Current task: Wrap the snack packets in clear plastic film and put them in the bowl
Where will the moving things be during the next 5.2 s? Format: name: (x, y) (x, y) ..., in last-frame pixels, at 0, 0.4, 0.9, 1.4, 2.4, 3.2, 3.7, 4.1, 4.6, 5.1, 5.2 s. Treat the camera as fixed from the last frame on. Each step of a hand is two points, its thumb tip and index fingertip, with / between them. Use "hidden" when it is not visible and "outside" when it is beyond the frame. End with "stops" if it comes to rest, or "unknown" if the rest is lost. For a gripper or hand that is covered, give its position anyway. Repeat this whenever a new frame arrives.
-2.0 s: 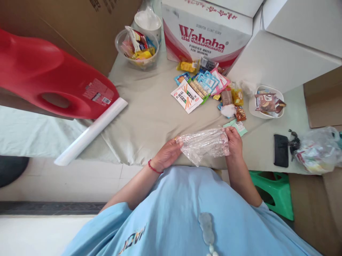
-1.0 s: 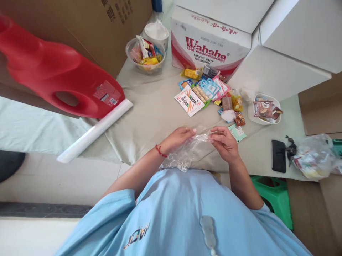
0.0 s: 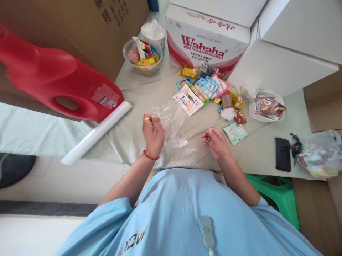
clear plastic film sheet: (172, 128) (182, 131) (182, 137) (184, 138) (185, 142) (191, 142) (189, 144) (191, 143) (189, 142) stops
white snack packets with orange stick print: (188, 100) (188, 100) (188, 100) (188, 100) (188, 100) (186, 97) (177, 102) (209, 110) (187, 137) (186, 140) (186, 140)
left hand: (157, 113)/(158, 120) (162, 114)/(161, 122) (154, 118)/(152, 122) (169, 143)/(165, 147) unknown
right hand: (205, 130)/(205, 134) (196, 133)/(198, 136) (209, 134)/(211, 137) (207, 135)/(210, 139) (182, 140)/(179, 134) (188, 106)/(196, 97) (184, 108)/(185, 99) (216, 114)/(215, 108) (193, 143)/(190, 135) (186, 147)/(184, 133) (186, 147)/(185, 134)

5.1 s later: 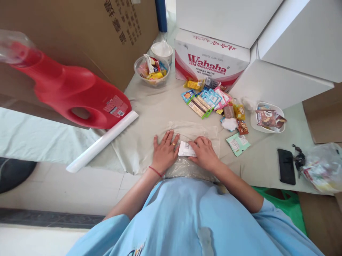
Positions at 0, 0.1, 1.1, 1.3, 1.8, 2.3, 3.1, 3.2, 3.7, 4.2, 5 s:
clear plastic film sheet: (191, 151) (191, 151) (192, 150) (191, 153) (192, 147) (191, 142) (188, 139) (182, 139) (192, 147) (199, 147) (191, 149)
white snack packets with orange stick print: (189, 149) (189, 149) (194, 148) (194, 148) (194, 148) (194, 148) (196, 147) (195, 148) (192, 147) (196, 146) (192, 147)
left hand: (178, 146)/(180, 135) (179, 146)/(180, 135) (162, 175)/(170, 171) (166, 160)/(168, 163) (175, 170)/(179, 158) (159, 138)/(156, 137) (189, 150)/(193, 144) (188, 149)/(192, 146) (166, 136)/(164, 133) (191, 151)/(192, 144) (192, 158)/(196, 146)
right hand: (189, 156)/(187, 143) (189, 157)/(188, 143) (211, 178)/(208, 177) (214, 164)/(212, 165) (213, 145)/(213, 146) (216, 136)/(216, 134) (196, 136)/(195, 137) (197, 146)/(195, 147) (196, 154)/(189, 154) (197, 159)/(191, 158) (201, 143)/(201, 145)

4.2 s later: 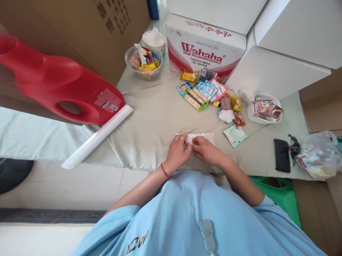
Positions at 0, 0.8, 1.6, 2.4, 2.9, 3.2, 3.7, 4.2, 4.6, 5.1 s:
clear plastic film sheet: (194, 138) (189, 139) (186, 134) hidden hidden (267, 101) (283, 104) stops
white snack packets with orange stick print: (192, 139) (189, 139) (186, 134) hidden hidden (267, 101) (283, 104) stops
clear plastic film sheet: (227, 116) (227, 116) (227, 116) (227, 116) (227, 116) (227, 116) (227, 116) (226, 117) (200, 139) (211, 140)
left hand: (188, 144)/(189, 137) (190, 151)/(193, 139) (172, 144)/(169, 136) (189, 147)/(185, 146) (186, 150)/(186, 149) (185, 150)/(187, 150) (185, 151)/(187, 151) (189, 149)/(190, 149) (193, 138)/(192, 141) (150, 78)/(148, 72)
right hand: (194, 152)/(189, 151) (198, 136)/(198, 138) (193, 138)/(189, 134) unknown

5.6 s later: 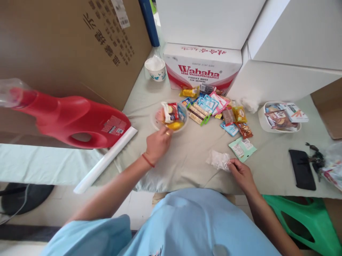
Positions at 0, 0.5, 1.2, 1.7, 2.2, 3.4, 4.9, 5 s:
clear plastic film sheet: (219, 160) (218, 159) (216, 159) (217, 159) (203, 162) (196, 156) (193, 161) (193, 161)
clear round bowl of snacks: (169, 117) (190, 119) stops
white paper cup with blue print: (156, 68) (156, 68) (158, 80) (161, 113) stops
left hand: (170, 132)/(171, 133) (173, 107)/(175, 109) (157, 90)/(156, 87) (168, 144)/(165, 136) (195, 178)/(199, 163) (183, 156)/(182, 159) (172, 151)/(172, 159) (171, 150)/(171, 158)
right hand: (228, 163)/(226, 167) (226, 165)/(224, 168) (224, 167)/(222, 169) (222, 162)/(221, 168) (211, 156)/(213, 160) (199, 169)/(197, 167) (196, 173)/(196, 175) (198, 173)/(198, 175)

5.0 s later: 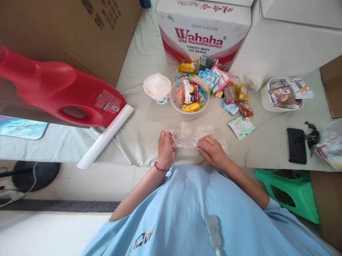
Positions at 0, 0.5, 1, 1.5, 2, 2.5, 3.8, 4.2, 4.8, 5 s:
clear plastic film sheet: (192, 138) (196, 143) (201, 148) (204, 151) (203, 150) (204, 153) (197, 154) (195, 154) (198, 152) (198, 146)
pink snack packets: (221, 79) (221, 79) (221, 79) (221, 79) (219, 75) (215, 127) (205, 142) (199, 144) stops
left hand: (169, 127)/(171, 135) (163, 128)/(158, 126) (188, 155)/(191, 142) (183, 143)/(189, 137) (186, 145)/(190, 135) (187, 144)/(190, 135) (186, 144)/(189, 134) (185, 144)/(187, 133) (177, 167)/(183, 168) (176, 150)/(178, 153)
right hand: (198, 148)/(197, 151) (217, 134)/(222, 136) (226, 135)/(228, 138) (238, 124)/(237, 128) (216, 83)/(222, 76) (224, 130)/(218, 119) (208, 149)/(201, 134) (202, 150)/(197, 134) (222, 169)/(215, 166) (224, 155)/(219, 155)

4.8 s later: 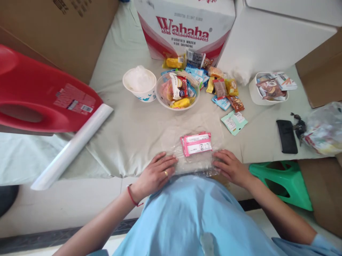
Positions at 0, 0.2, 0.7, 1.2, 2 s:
clear plastic film sheet: (192, 153) (192, 145) (190, 137) (190, 134) (184, 147)
left hand: (170, 172)/(176, 172) (167, 152)/(170, 155) (151, 146)/(156, 140) (193, 148)/(198, 140) (145, 128)/(154, 128)
right hand: (219, 168)/(212, 166) (221, 152)/(216, 153) (214, 122)/(209, 119) (196, 125)/(197, 126) (198, 150)/(188, 150)

